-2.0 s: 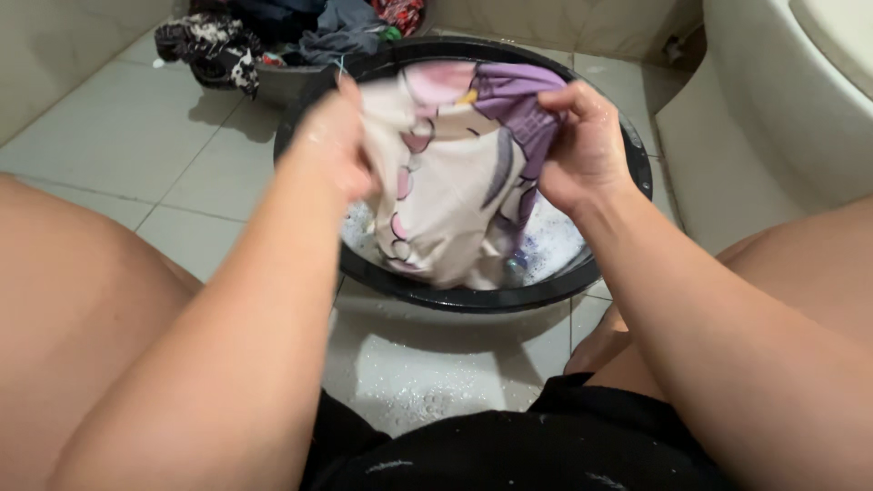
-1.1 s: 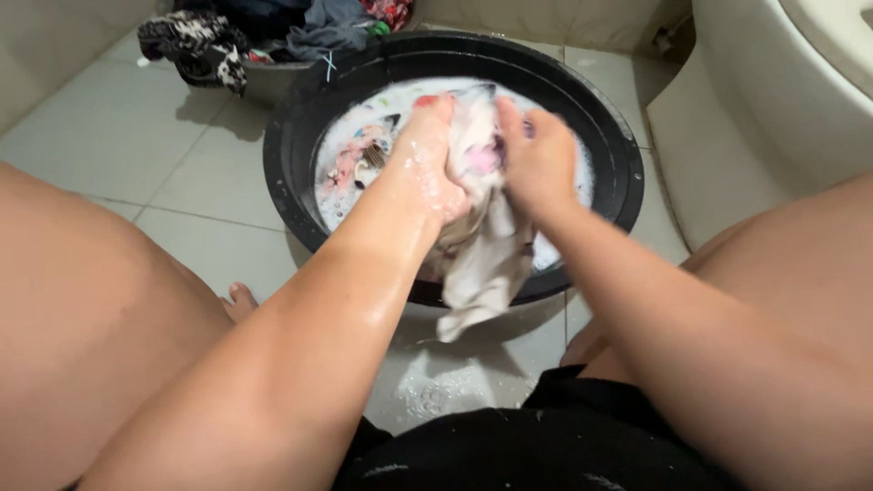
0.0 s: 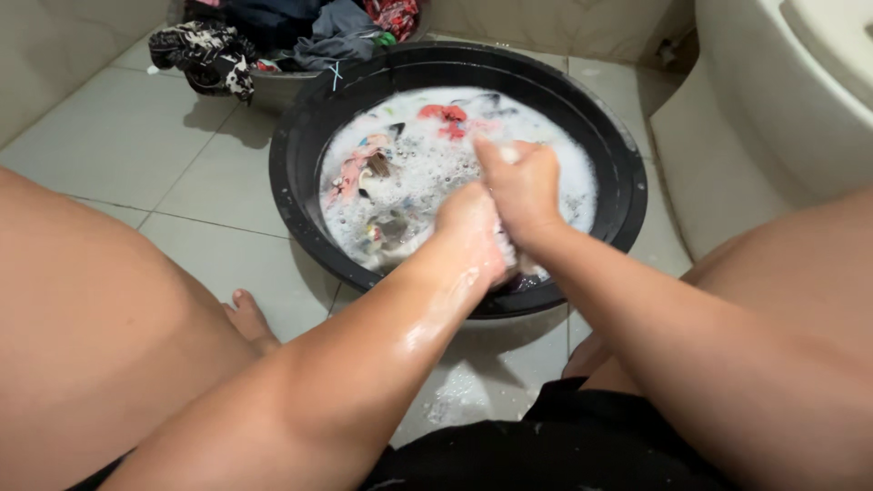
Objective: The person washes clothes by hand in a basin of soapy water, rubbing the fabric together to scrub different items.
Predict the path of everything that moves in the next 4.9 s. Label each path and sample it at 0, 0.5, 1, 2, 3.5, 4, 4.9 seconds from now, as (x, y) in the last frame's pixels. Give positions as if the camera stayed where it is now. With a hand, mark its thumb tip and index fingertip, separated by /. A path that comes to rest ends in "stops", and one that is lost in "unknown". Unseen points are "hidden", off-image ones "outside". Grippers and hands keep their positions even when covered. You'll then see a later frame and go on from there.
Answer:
white and purple cartoon-print garment: (502, 245) (494, 183) (476, 203) (509, 242) (453, 253) (460, 236) (501, 212)
left hand: (484, 184)/(504, 185) (461, 58)/(484, 76) (444, 95)/(480, 121) (483, 168)/(496, 170) (449, 209)/(452, 207) (432, 167)/(451, 177) (527, 166)/(537, 183)
right hand: (473, 137)/(475, 165) (548, 120)/(520, 156) (522, 88)/(470, 133) (476, 130)/(481, 143) (514, 258)/(517, 254) (470, 197)/(458, 178) (516, 168)/(494, 178)

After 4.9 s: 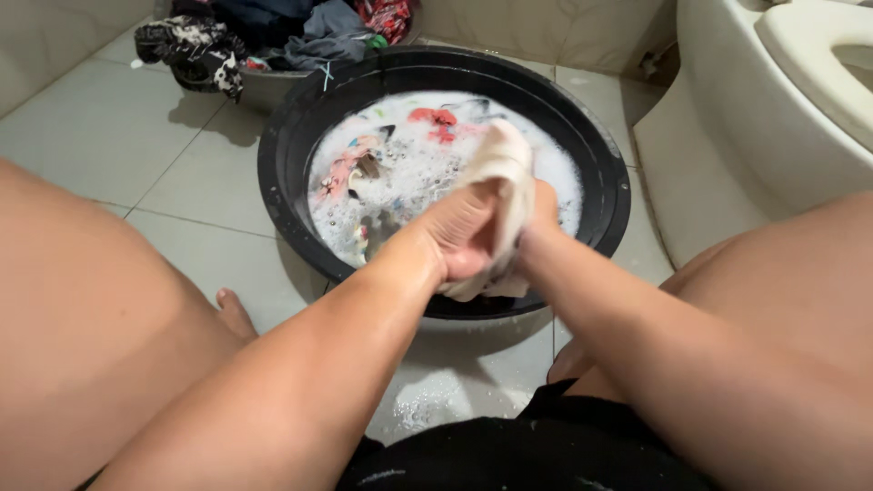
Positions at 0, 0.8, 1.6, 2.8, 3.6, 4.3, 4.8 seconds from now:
white and purple cartoon-print garment: (499, 211) (507, 198) (463, 180) (485, 241) (489, 198) (469, 270) (485, 237)
left hand: (526, 167)/(535, 184) (510, 116)/(551, 153) (419, 101)/(472, 95) (442, 145)/(492, 149) (426, 151)/(465, 155) (463, 155)/(494, 166) (475, 154)/(500, 169)
right hand: (515, 170)/(493, 179) (515, 167)/(498, 168) (547, 103)/(499, 141) (478, 124)/(472, 142) (545, 61)/(505, 102) (430, 154)/(442, 175) (478, 127)/(482, 152)

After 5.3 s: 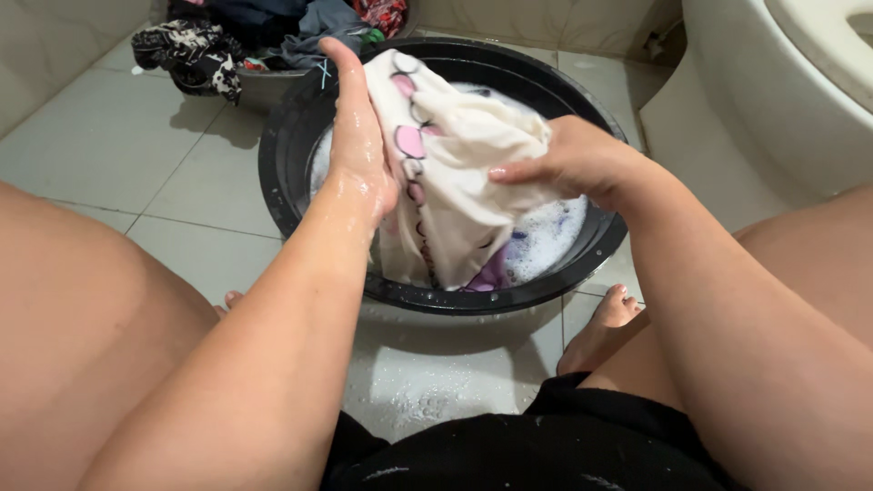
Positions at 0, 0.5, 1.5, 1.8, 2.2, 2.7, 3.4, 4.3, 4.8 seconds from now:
white and purple cartoon-print garment: (450, 177) (422, 190) (480, 212) (522, 170) (479, 200) (439, 205) (502, 234) (470, 182) (493, 275)
left hand: (322, 44)/(420, 54) (484, 146)/(518, 149) (484, 206)/(461, 116) (478, 169)/(476, 170) (452, 122)/(490, 119) (471, 145)/(501, 137) (509, 139)/(521, 154) (396, 118)/(431, 117) (487, 158)/(516, 162)
right hand: (499, 172)/(494, 155) (426, 158)/(441, 180) (501, 145)/(497, 147) (619, 19)/(597, 40) (499, 99)/(493, 95) (404, 180)/(424, 201) (483, 108)/(498, 130) (479, 119)/(477, 107) (450, 138)/(456, 159)

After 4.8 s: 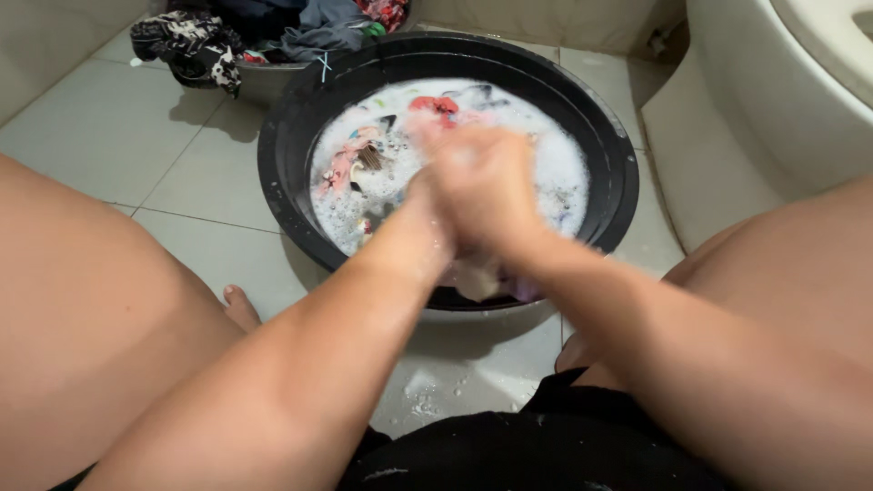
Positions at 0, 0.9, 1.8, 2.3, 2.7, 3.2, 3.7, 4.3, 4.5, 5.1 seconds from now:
white and purple cartoon-print garment: (480, 273) (479, 172) (460, 170) (507, 214) (458, 278) (441, 220) (445, 223) (472, 197) (473, 263) (484, 198)
left hand: (472, 156)/(501, 159) (387, 64)/(403, 83) (391, 42)/(451, 78) (414, 161)/(464, 148) (402, 139)/(446, 136) (348, 63)/(378, 61) (461, 178)/(470, 133) (383, 114)/(409, 147) (469, 166)/(498, 178) (478, 103)/(484, 129)
right hand: (432, 135)/(440, 156) (582, 86)/(546, 96) (480, 204)/(469, 191) (387, 195)/(409, 194) (408, 156)/(421, 183) (448, 140)/(432, 129) (497, 121)/(478, 116) (488, 88)/(474, 120) (431, 159)/(447, 167) (529, 60)/(504, 111)

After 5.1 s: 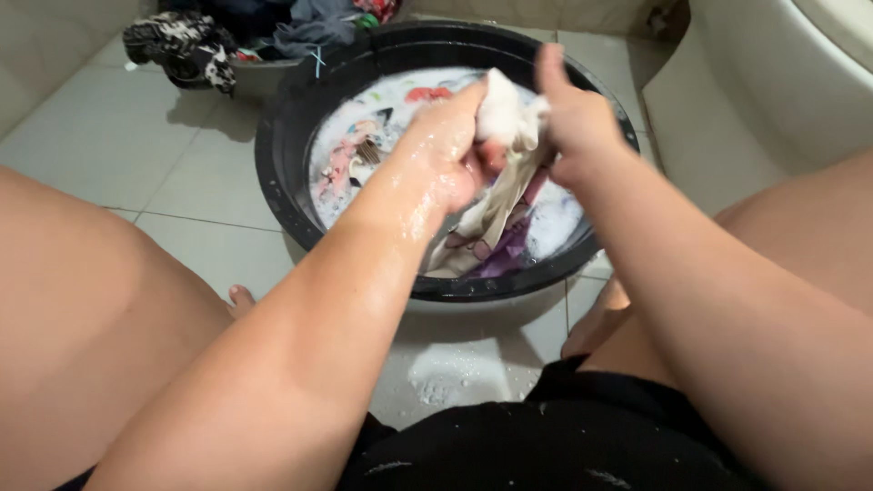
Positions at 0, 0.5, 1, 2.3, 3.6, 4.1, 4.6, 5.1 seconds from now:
white and purple cartoon-print garment: (499, 184) (514, 141) (445, 172) (498, 173) (500, 259) (468, 201) (444, 162) (429, 199)
left hand: (495, 85)/(500, 112) (479, 192)/(472, 172) (431, 57)/(442, 71) (462, 47)/(454, 127) (497, 137)/(522, 151) (501, 107)/(470, 132) outside/(413, 13) (440, 129)/(483, 129)
right hand: (550, 39)/(521, 94) outside/(546, 18) (555, 111)/(546, 96) (544, 52)/(531, 61) (472, 99)/(480, 129) (539, 75)/(487, 114) (474, 172)/(471, 172) (427, 137)/(432, 143)

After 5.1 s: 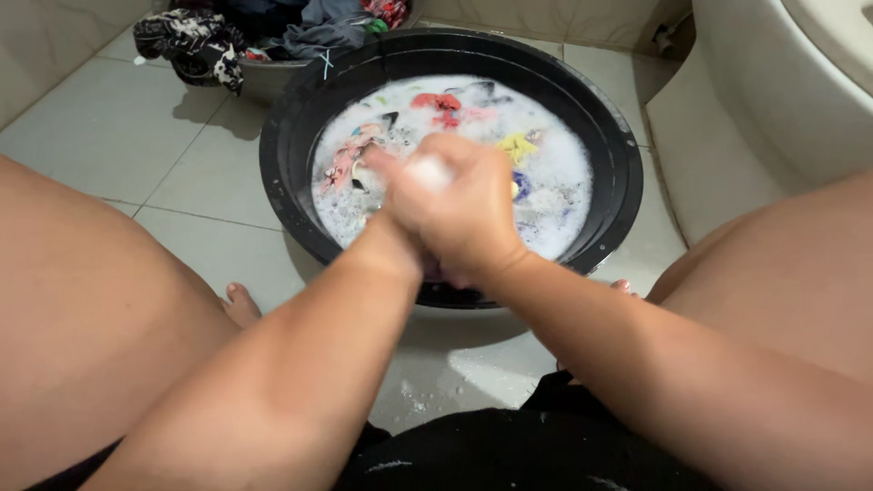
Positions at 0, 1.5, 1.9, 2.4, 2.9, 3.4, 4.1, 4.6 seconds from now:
white and purple cartoon-print garment: (431, 205) (462, 165) (481, 218) (448, 199) (438, 196) (456, 210) (526, 177) (486, 179)
left hand: (443, 134)/(486, 135) (411, 124)/(440, 136) (476, 156)/(500, 159) (441, 164)/(461, 168) (370, 156)/(421, 150) (423, 135)/(463, 130) (535, 130)/(567, 152) (486, 124)/(529, 143)
right hand: (430, 142)/(434, 149) (546, 69)/(545, 80) (493, 150)/(490, 149) (529, 198)/(521, 187) (499, 214)/(500, 220) (453, 159)/(439, 155) (546, 139)/(516, 131) (498, 158)/(479, 154)

